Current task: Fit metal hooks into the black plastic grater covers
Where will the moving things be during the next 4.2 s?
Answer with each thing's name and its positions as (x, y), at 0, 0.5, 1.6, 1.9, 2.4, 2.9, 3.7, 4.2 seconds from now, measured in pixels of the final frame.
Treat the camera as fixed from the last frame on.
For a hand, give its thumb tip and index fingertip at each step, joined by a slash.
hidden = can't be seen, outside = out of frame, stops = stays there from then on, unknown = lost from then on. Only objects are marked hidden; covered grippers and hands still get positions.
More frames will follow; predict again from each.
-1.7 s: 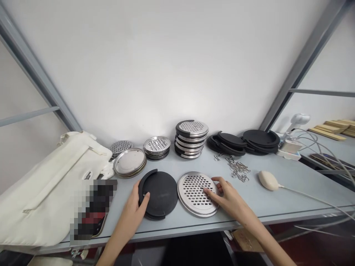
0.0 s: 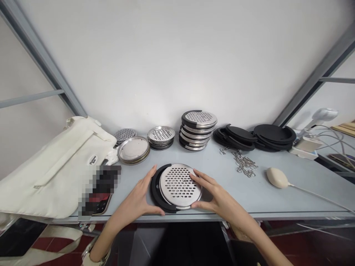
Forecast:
black plastic grater cover: (158, 191) (156, 188) (160, 193) (167, 196) (176, 174) stops
left hand: (164, 212)/(155, 167) (164, 211)/(157, 166) (166, 213)/(163, 174) (170, 212)/(162, 179) (163, 157)/(159, 174) (165, 154)/(160, 158) (169, 149)/(169, 153) (171, 152)/(168, 157)
right hand: (193, 204)/(190, 174) (188, 204)/(186, 173) (196, 206)/(196, 166) (198, 203)/(200, 165) (190, 164)/(189, 160) (201, 163)/(197, 158) (244, 160)/(246, 159) unknown

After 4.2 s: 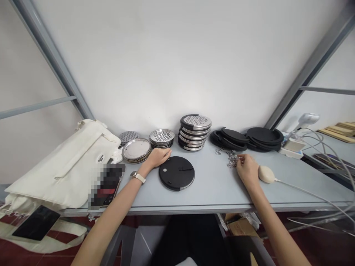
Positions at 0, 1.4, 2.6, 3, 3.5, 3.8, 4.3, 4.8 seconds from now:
left hand: (171, 152)/(168, 156) (190, 170)/(191, 166) (187, 170)/(185, 167) (187, 170)/(185, 168) (187, 166)/(187, 167) (185, 165)/(185, 167) (182, 163)/(183, 166) (187, 168)/(190, 165)

